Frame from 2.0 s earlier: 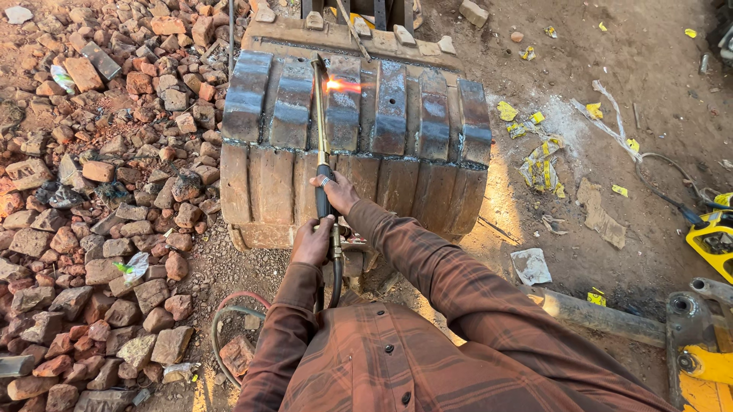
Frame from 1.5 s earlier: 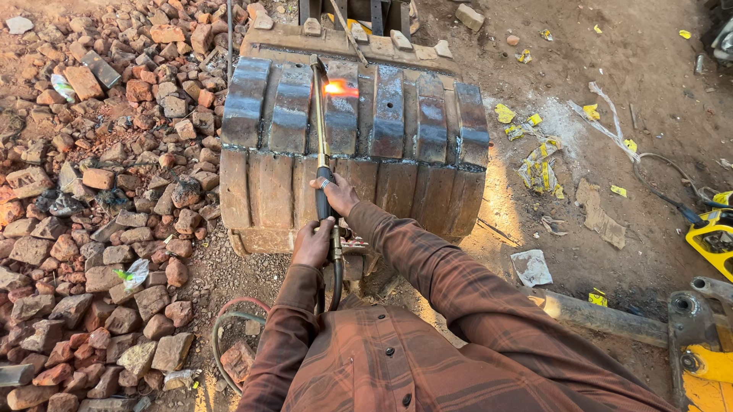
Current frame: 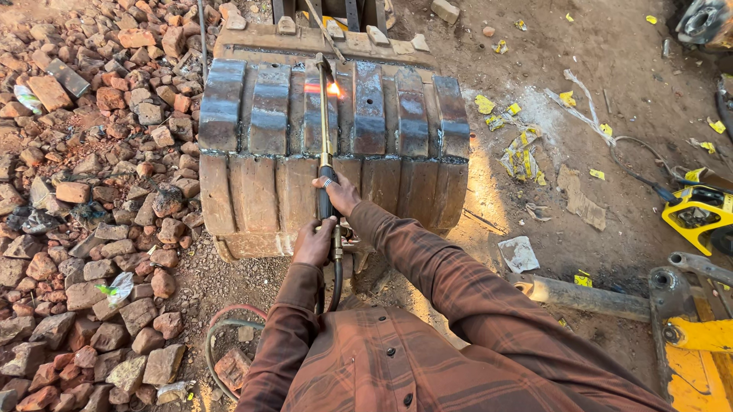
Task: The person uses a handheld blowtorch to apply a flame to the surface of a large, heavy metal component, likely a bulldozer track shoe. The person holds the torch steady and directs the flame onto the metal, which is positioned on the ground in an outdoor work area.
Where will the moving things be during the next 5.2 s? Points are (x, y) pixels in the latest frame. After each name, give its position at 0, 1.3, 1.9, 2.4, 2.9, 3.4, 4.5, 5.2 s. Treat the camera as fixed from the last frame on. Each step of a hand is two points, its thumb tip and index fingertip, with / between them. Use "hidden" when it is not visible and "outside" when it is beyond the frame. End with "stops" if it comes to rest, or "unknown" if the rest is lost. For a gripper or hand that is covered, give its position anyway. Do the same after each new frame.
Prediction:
brass gas torch with black grip: (326, 159) (316, 162) (303, 162) (299, 161) (303, 160) (313, 162) (322, 158) (321, 159)
left hand: (334, 217)/(333, 229) (323, 220)/(321, 232) (314, 219)/(311, 233) (311, 217)/(308, 232) (313, 216)/(311, 230) (320, 219)/(317, 232) stops
right hand: (317, 182)/(321, 179) (306, 183)/(309, 185) (294, 184)/(297, 186) (290, 183)/(292, 183) (293, 181)/(295, 183) (302, 183)/(305, 185) (310, 180)/(312, 179) (309, 179)/(310, 179)

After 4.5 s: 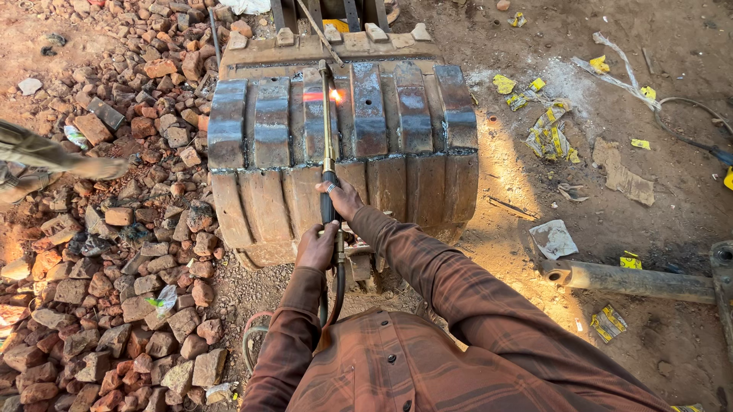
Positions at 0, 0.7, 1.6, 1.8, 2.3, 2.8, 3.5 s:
brass gas torch with black grip: (329, 164) (328, 164) (309, 167) (308, 167) (310, 170) (317, 171) (329, 172)
left hand: (335, 223)/(333, 232) (335, 221)/(332, 232) (322, 220)/(310, 229) (320, 224)/(318, 235) (323, 226)/(322, 238) (328, 225)/(326, 237) (337, 230)/(336, 243)
right hand: (320, 187)/(322, 185) (319, 185)/(321, 184) (302, 188)/(305, 189) (301, 189)/(304, 190) (304, 192)/(307, 190) (310, 192)/(312, 193) (319, 195)/(321, 196)

